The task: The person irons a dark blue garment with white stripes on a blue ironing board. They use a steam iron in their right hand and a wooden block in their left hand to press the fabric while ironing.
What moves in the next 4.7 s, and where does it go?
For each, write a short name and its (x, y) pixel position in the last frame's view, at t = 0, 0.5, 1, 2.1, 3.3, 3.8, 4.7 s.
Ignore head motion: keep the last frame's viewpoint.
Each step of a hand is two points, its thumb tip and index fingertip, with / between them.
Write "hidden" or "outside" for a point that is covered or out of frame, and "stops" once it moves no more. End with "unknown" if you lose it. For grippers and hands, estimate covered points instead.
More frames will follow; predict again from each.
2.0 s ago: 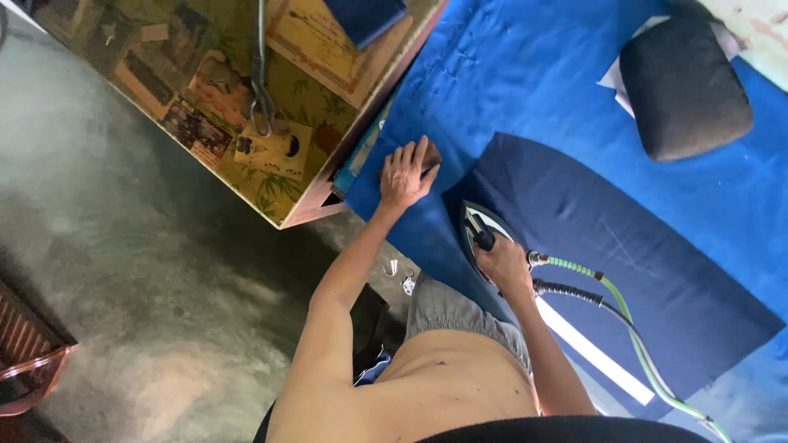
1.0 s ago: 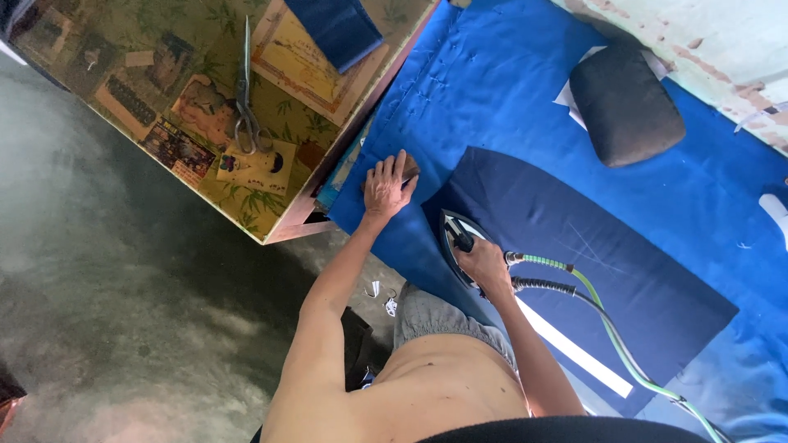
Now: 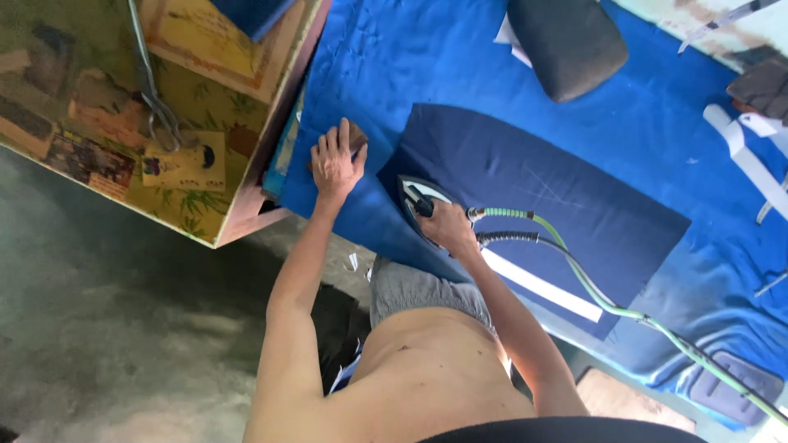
wooden block: (346, 143) (344, 143) (344, 141) (346, 143) (331, 163) stops
left hand: (366, 143)/(344, 119) (365, 141)/(344, 119) (367, 140)/(344, 119) (367, 141)/(344, 122) (436, 234)/(431, 219) stops
right hand: (415, 213)/(427, 217) (417, 214)/(426, 215) (412, 210)/(427, 215) (434, 192)/(424, 193) (434, 192)/(420, 196) (433, 189)/(431, 214) (432, 190)/(440, 211)

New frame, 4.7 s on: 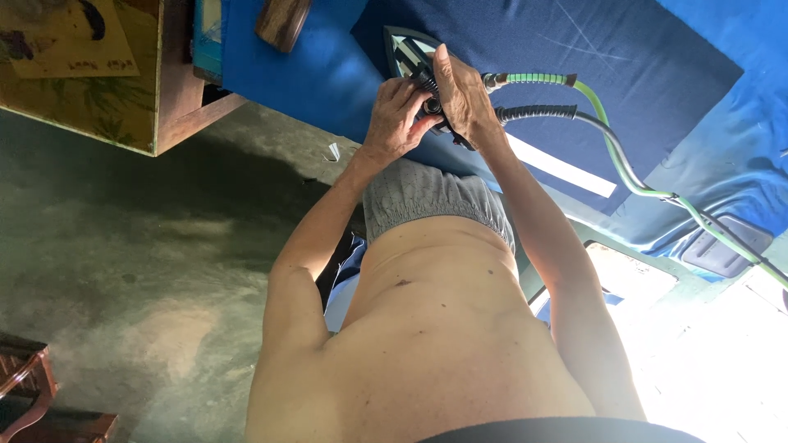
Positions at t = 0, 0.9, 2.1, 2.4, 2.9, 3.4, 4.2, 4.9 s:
steam iron: (431, 81) (432, 78) (430, 64) (433, 63) (424, 78) stops
wooden block: (283, 20) (283, 20) outside (294, 26) stops
left hand: (444, 117)/(431, 94) (439, 116)/(436, 93) outside (376, 60)/(372, 74) (435, 109)/(425, 92) stops
right hand: (442, 52)/(449, 84) (437, 52)/(451, 84) (394, 73)/(421, 70) (432, 48)/(433, 86) (431, 42)/(447, 92) (433, 47)/(444, 94) (427, 46)/(434, 91) (442, 52)/(408, 48)

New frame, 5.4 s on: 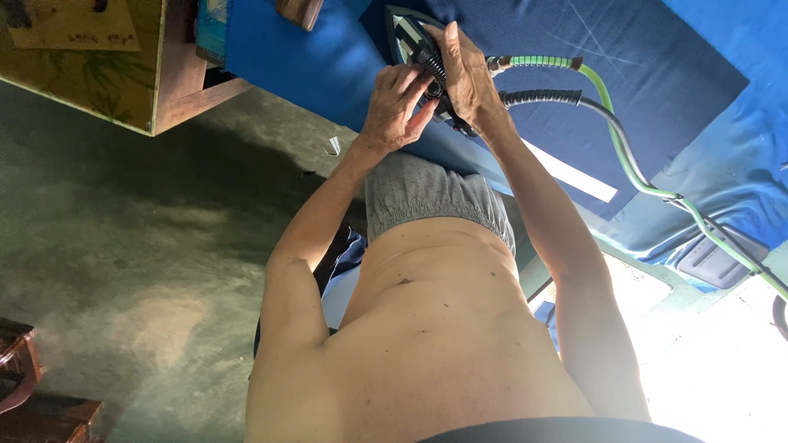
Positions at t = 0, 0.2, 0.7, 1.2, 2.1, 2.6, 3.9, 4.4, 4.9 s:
steam iron: (432, 66) (433, 65) (432, 64) (434, 64) (436, 58) (477, 109) (513, 126) (512, 127) (521, 130)
wooden block: (299, 11) (299, 11) (299, 11) (299, 11) outside outside (436, 68) stops
left hand: (437, 99)/(433, 76) (437, 99)/(433, 76) (439, 100)/(432, 76) (442, 105)/(430, 70) outside outside (484, 83)/(494, 50) (490, 86)/(498, 52) (484, 87)/(494, 55)
right hand: (453, 28)/(421, 29) (450, 33)/(422, 29) (448, 28)/(423, 28) (442, 29)/(439, 64) (397, 65)/(427, 59) (448, 139)/(471, 133) (495, 147)/(512, 141) (493, 147)/(504, 140) (490, 156)/(507, 140)

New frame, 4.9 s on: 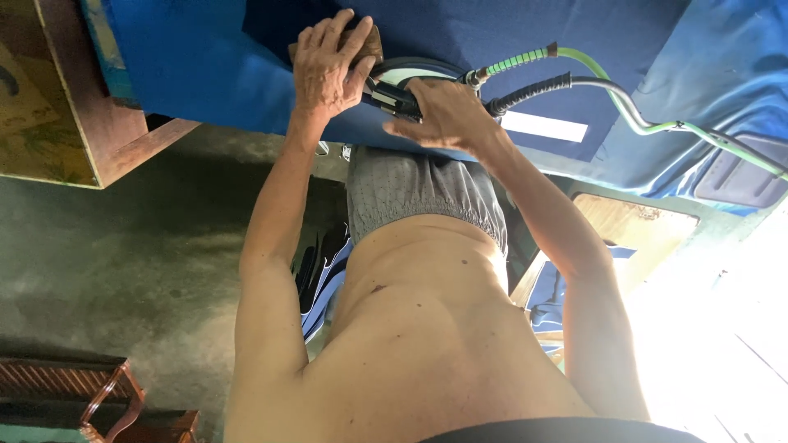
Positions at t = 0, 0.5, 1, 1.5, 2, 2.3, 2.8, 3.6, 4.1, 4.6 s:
right hand: (388, 131)/(418, 107) (425, 137)/(421, 82) (418, 139)/(421, 68) (423, 141)/(424, 69) (418, 141)/(432, 65) (405, 147)/(430, 62) (421, 106)/(422, 78) (428, 135)/(422, 72) (418, 142)/(420, 69) (384, 126)/(408, 82)

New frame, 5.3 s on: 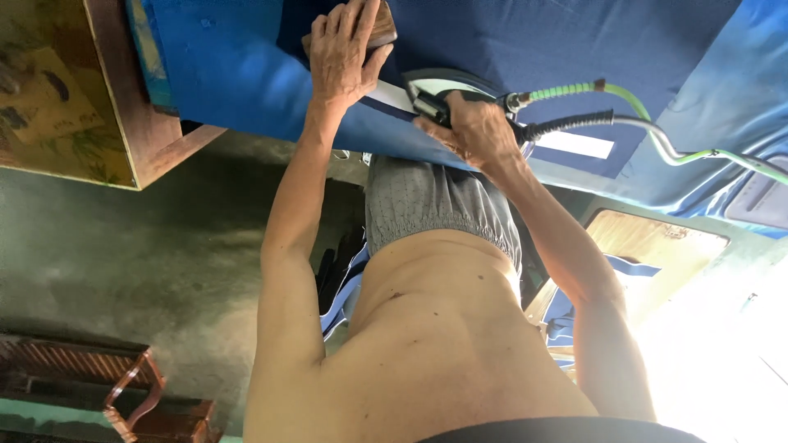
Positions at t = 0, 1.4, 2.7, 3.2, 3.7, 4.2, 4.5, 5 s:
steam iron: (461, 107) (540, 133) (546, 137) (545, 135) (538, 138) (542, 149) (540, 134) (529, 136)
wooden block: (353, 33) (457, 70) (466, 95) (454, 96) (449, 50) stops
left hand: (392, 42)/outside (488, 89)/(489, 49) (488, 112)/(498, 79) (479, 117)/(489, 78) (482, 65)/(487, 23) (484, 66)/(486, 18) (478, 62)/(483, 19) (486, 67)/(488, 20)
right hand: (421, 125)/(457, 119) (517, 157)/(532, 150) (514, 157)/(537, 152) (520, 159)/(533, 148) (519, 162)/(534, 151) (518, 173)/(538, 169) (522, 151)/(534, 148) (507, 160)/(527, 157)

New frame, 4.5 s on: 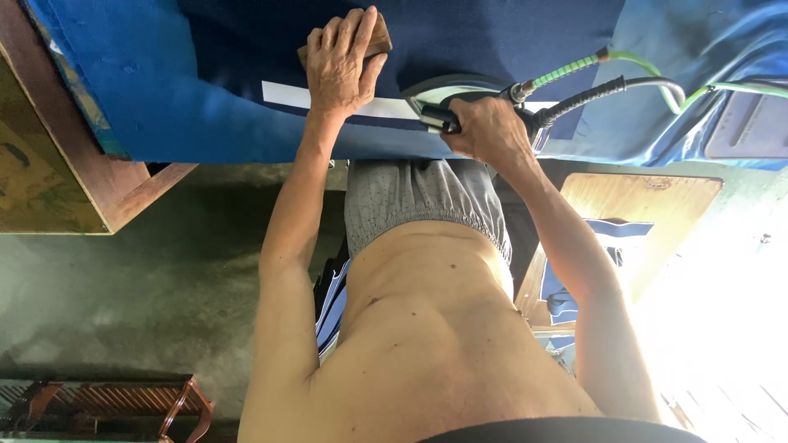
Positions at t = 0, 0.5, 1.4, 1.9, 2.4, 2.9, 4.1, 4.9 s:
steam iron: (465, 111) (454, 115) (562, 100) (539, 115) (539, 114) (539, 109) (547, 116) (549, 113)
wooden block: (347, 44) (349, 43) (446, 113) (409, 72) (405, 76) (410, 83) (409, 83) (402, 81)
left hand: (384, 53)/(371, 9) (389, 56)/(375, 9) (465, 135)/(482, 98) (441, 87)/(437, 47) (442, 90)/(438, 51) (449, 132)/(428, 98) (450, 83)/(427, 45) (443, 78)/(424, 44)
right hand: (452, 132)/(463, 126) (439, 144)/(457, 137) (550, 107)/(560, 100) (516, 143)/(543, 134) (523, 141)/(542, 135) (521, 142)/(547, 130) (530, 139)/(547, 138) (526, 133)/(552, 133)

